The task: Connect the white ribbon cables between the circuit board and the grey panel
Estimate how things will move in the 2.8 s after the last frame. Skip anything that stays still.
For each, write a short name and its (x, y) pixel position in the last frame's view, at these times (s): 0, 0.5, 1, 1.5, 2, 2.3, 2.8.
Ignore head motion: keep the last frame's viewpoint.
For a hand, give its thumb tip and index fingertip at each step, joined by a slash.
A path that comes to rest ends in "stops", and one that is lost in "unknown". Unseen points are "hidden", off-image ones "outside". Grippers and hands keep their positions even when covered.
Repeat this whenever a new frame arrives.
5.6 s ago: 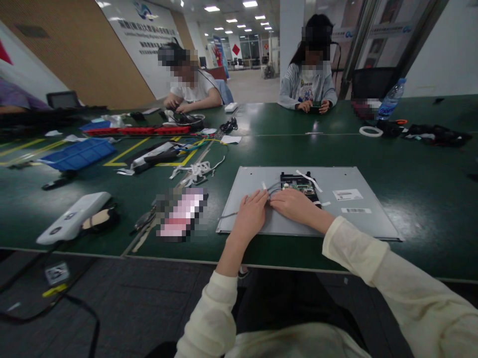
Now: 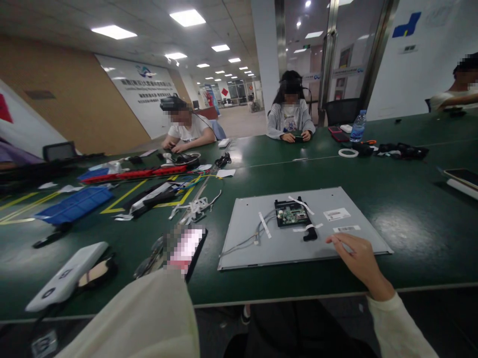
grey flat panel: (297, 227) (297, 227) (297, 227) (297, 227) (297, 227) (297, 226) (323, 213)
circuit board in black frame: (292, 213) (292, 213) (292, 213) (292, 213) (292, 213) (292, 212) (313, 200)
right hand: (334, 241)/(328, 244) (334, 241)/(328, 244) (331, 239)/(325, 240) (317, 256)/(310, 228) (312, 260)/(298, 232) (310, 261)/(295, 231) (319, 239)/(314, 215)

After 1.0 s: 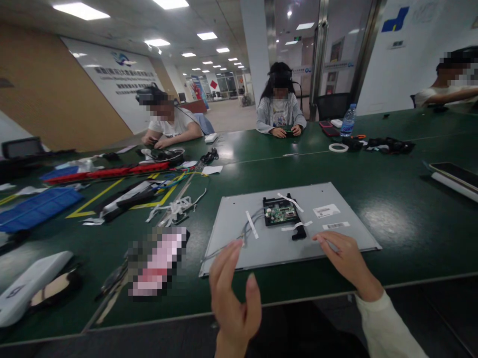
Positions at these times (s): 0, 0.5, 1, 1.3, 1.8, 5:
grey flat panel: (285, 225) (285, 225) (285, 225) (285, 227) (312, 213) (377, 195)
circuit board in black frame: (281, 212) (281, 212) (281, 212) (281, 213) (302, 199) hidden
left hand: (256, 259)/(250, 238) (264, 252)/(260, 232) (265, 254)/(263, 235) (264, 254)/(262, 236) (260, 252)/(257, 236) (277, 206)/(281, 203)
right hand: (320, 241)/(314, 242) (306, 259)/(298, 230) (301, 263)/(286, 234) (299, 265)/(283, 233) (308, 240)/(304, 215) unknown

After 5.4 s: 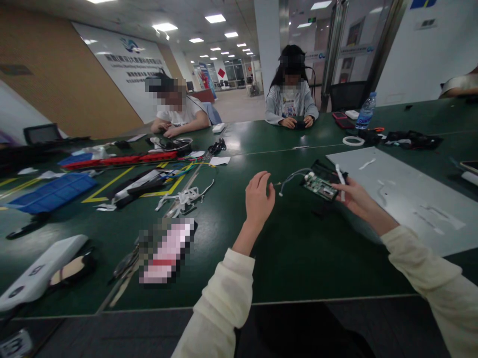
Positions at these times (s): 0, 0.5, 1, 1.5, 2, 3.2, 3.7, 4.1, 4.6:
circuit board in black frame: (322, 184) (305, 207) (304, 206) stops
white ribbon strip: (341, 179) (319, 198) (315, 196) (309, 194) (309, 196) (310, 185) (305, 189) stops
left hand: (271, 186)/(273, 176) (306, 216)/(305, 196) (309, 216)/(301, 200) (306, 212)/(294, 201) stops
right hand: (334, 185)/(337, 175) (313, 201)/(312, 190) (318, 199)/(317, 190) (319, 201)/(317, 194) (321, 194)/(317, 193) (317, 186)/(311, 183) (314, 194)/(309, 195) stops

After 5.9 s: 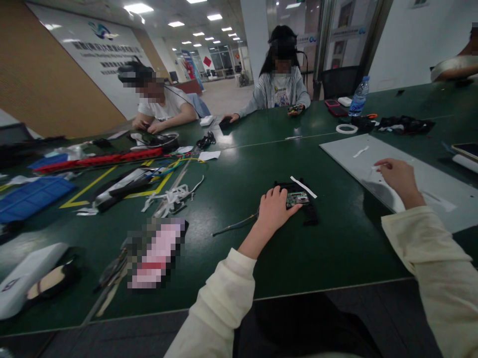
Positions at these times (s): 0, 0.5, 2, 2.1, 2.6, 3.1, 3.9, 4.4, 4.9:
short white ribbon strip: (361, 151) (361, 151) (361, 151) (361, 151) (361, 151) (361, 151) (352, 157) (281, 174) (255, 202)
white ribbon strip: (376, 173) (312, 192) (297, 185) (287, 195) (275, 208) (271, 207) (271, 208) (272, 209) (268, 210)
left hand: (300, 205)/(288, 193) (300, 205)/(288, 194) (283, 184)/(285, 181) (281, 185)/(283, 181) (286, 186)/(290, 184) (284, 192)/(288, 191) stops
right hand: (383, 167)/(375, 166) (323, 188)/(316, 184) (305, 190)/(305, 195) (293, 194)/(295, 203) (288, 186)/(290, 195) (378, 140)/(370, 147) (353, 153)/(354, 154) (292, 170)/(288, 158) (260, 203)/(256, 183)

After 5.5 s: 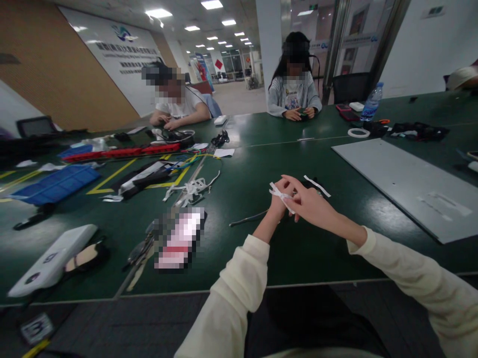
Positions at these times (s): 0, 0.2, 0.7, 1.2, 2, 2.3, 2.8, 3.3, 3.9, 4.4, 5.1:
grey flat panel: (406, 184) (406, 184) (405, 185) (407, 182) (396, 181) (368, 182) (343, 189) (333, 193) (310, 199) stops
circuit board in black frame: (302, 192) (304, 195) (309, 194) (309, 192) (310, 190) (304, 180) (289, 168) (287, 167) (286, 171) (303, 183) (306, 188)
short white ribbon strip: (279, 195) (278, 195) (288, 203) (291, 203) (293, 204) (286, 197) (271, 190) (270, 189) (269, 191) (289, 201) (293, 197)
white ribbon strip: (285, 200) (286, 197) (293, 206) (298, 203) (301, 203) (297, 196) (284, 187) (283, 187) (281, 189) (297, 202) (310, 198)
white ribbon strip: (317, 186) (317, 186) (317, 186) (317, 186) (317, 186) (320, 168) (303, 154) (299, 153) (294, 159) (310, 172) (314, 180)
left hand: (297, 183)/(299, 185) (294, 182)/(297, 182) (307, 200)/(308, 192) (306, 203)/(308, 188) (307, 202)/(307, 181) (304, 193)/(301, 172) (292, 180)/(284, 160) (289, 180)/(281, 159) (288, 182)/(280, 163) (303, 195)/(300, 175) (303, 200)/(303, 179)
right hand: (285, 200)/(282, 177) (305, 181)/(304, 161) (373, 168)/(379, 164) (371, 170)/(375, 169) (354, 173)/(359, 170) (336, 181)/(338, 172) (316, 203)/(312, 188) (317, 217)/(304, 196) (318, 211)/(308, 208) (340, 177)/(332, 182) (331, 184)/(324, 179)

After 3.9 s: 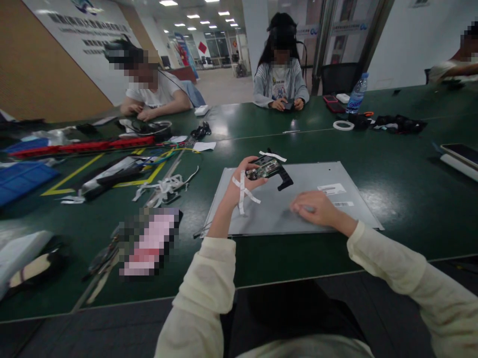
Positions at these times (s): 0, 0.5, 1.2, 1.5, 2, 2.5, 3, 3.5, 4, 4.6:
circuit board in black frame: (265, 169) (283, 182) (287, 186) stops
short white ribbon strip: (242, 193) (264, 203) (268, 199) (268, 199) (273, 188) (280, 187) stops
white ribbon strip: (248, 193) (268, 206) (283, 201) stops
white ribbon strip: (273, 156) (291, 170) (296, 177) stops
left hand: (267, 181)/(259, 161) (283, 194)/(280, 173) (284, 198)/(284, 177) (285, 198)/(285, 177) (287, 178)/(291, 171) (289, 178)/(292, 168) stops
right hand: (296, 211)/(287, 208) (320, 174)/(313, 180) (312, 181)/(306, 176) (310, 182)/(305, 177) (309, 186)/(300, 180) (308, 188)/(298, 181) (310, 189)/(299, 184) (307, 186)/(301, 187) (307, 186)/(302, 187) (311, 185)/(308, 190)

